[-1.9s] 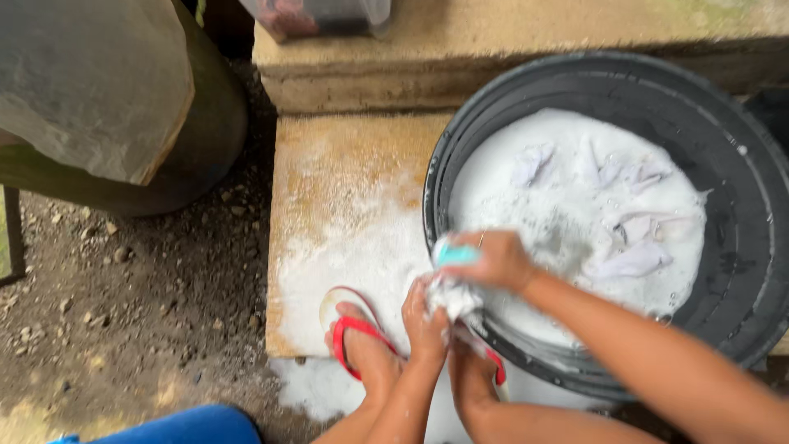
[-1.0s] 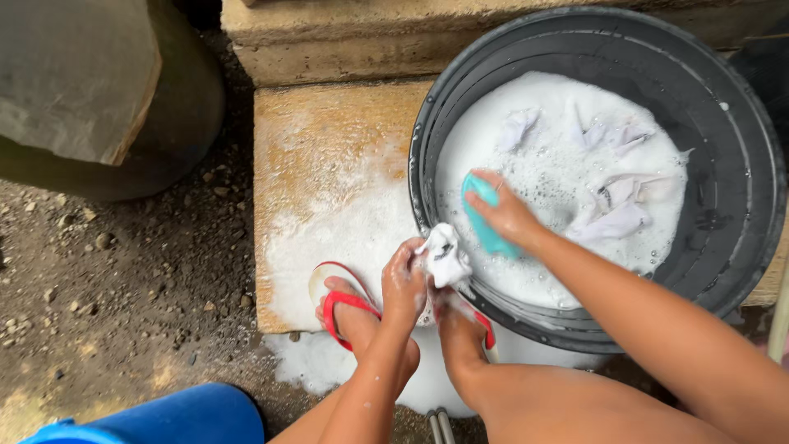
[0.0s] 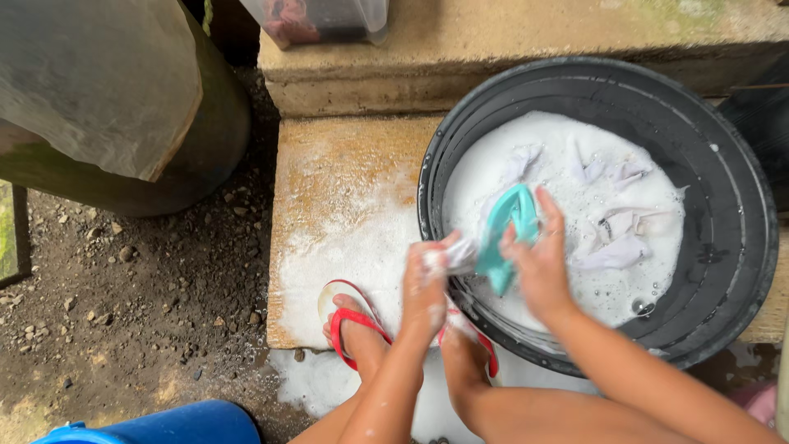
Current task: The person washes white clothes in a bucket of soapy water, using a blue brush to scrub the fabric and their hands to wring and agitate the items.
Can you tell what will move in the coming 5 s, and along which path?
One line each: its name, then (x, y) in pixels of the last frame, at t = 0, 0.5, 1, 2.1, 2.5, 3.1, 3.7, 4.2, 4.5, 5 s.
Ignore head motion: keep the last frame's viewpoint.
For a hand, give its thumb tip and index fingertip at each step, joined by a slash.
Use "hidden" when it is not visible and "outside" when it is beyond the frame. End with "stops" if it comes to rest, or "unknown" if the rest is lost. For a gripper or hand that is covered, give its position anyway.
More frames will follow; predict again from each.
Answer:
turquoise scrub brush: (508, 234) (496, 259) (494, 268) (461, 269) (446, 285) (512, 267) (480, 248) (434, 297) (458, 252) (516, 251)
white sock with dark mark: (457, 257) (447, 270) (460, 269) (437, 297) (417, 309) (452, 281) (450, 286) (408, 318) (436, 288) (455, 285)
left hand: (444, 252)/(445, 246) (430, 281)/(434, 273) (449, 268)/(445, 264) (442, 301)/(440, 299) (444, 309)/(441, 302) (469, 299)/(443, 293) (441, 302)/(440, 305) (445, 313)/(441, 304) (439, 304)/(445, 300) (453, 309)/(439, 302)
right hand: (502, 247)/(529, 199) (484, 267)/(496, 241) (481, 280)/(486, 260) (441, 311)/(445, 271) (430, 335)/(436, 297) (491, 252)/(505, 246) (459, 272)/(470, 236) (429, 361)/(427, 319) (441, 306)/(450, 264) (506, 266)/(508, 233)

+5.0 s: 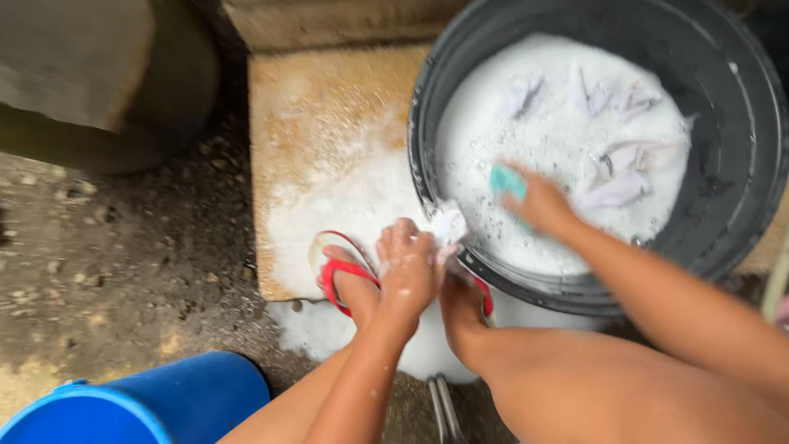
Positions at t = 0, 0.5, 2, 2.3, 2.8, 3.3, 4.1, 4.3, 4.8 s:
turquoise scrub brush: (509, 190) (540, 161) (522, 182) (468, 201) (436, 216) (478, 168) (473, 217) (529, 185) (551, 214)
white sock with dark mark: (446, 227) (469, 219) (431, 228) (430, 233) (414, 230) (432, 243) (427, 240) (425, 220) (470, 225)
left hand: (445, 252)/(431, 246) (410, 213)/(419, 208) (388, 240)/(400, 241) (419, 247)/(423, 251) (400, 218)/(422, 222) (414, 245)/(424, 239) (387, 268)/(355, 269) (393, 247)/(397, 247) (443, 227)/(440, 202)
right hand: (500, 206)/(500, 172) (536, 164)/(551, 122) (479, 190)/(495, 155) (467, 214)/(472, 180) (417, 262)/(426, 224) (428, 223)/(441, 196) (472, 245)/(470, 235) (528, 185)/(528, 174) (545, 194)/(550, 193)

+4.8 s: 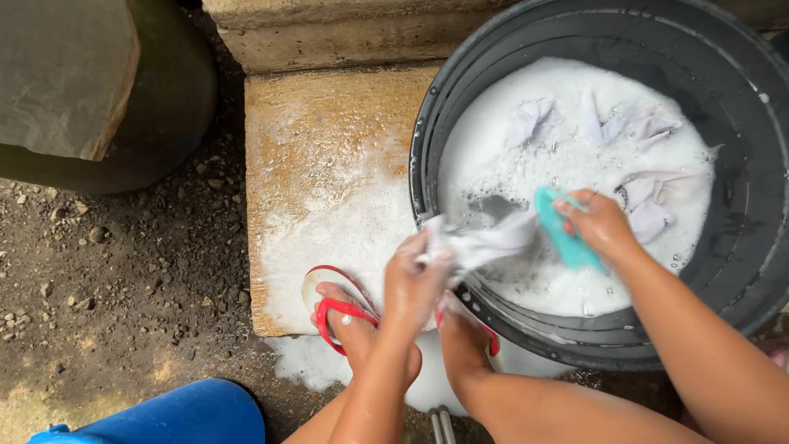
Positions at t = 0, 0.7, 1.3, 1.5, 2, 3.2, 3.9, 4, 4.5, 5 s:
turquoise scrub brush: (565, 228) (444, 248) (480, 206) (510, 205) (514, 206) (438, 280) (492, 202) (488, 223) (557, 161) (459, 240)
white sock with dark mark: (478, 243) (417, 257) (440, 252) (427, 241) (429, 241) (411, 286) (427, 269) (418, 270) (483, 244) (431, 260)
left hand: (451, 252)/(448, 223) (437, 275)/(437, 262) (422, 257)/(429, 257) (378, 260)/(385, 254) (407, 258)/(406, 253) (427, 261)/(425, 251) (412, 293)/(389, 288) (414, 298)/(392, 281) (420, 286)/(424, 282) (404, 246)/(433, 239)
right hand: (559, 207)/(563, 205) (438, 292)/(443, 260) (446, 229)/(460, 199) (492, 203)/(507, 176) (503, 188)/(503, 166) (437, 349)/(439, 303) (469, 225)/(475, 200) (462, 243)/(464, 233) (540, 184)/(544, 184) (437, 264)/(446, 234)

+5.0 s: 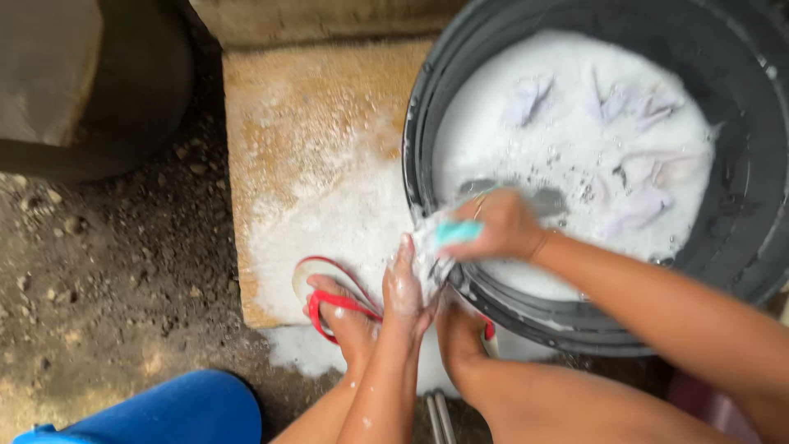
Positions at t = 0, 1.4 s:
turquoise scrub brush: (461, 232) (517, 172)
white sock with dark mark: (432, 253) (467, 238)
left hand: (404, 238)/(433, 231) (433, 261)/(412, 238)
right hand: (438, 257)/(447, 226) (507, 204)/(511, 200)

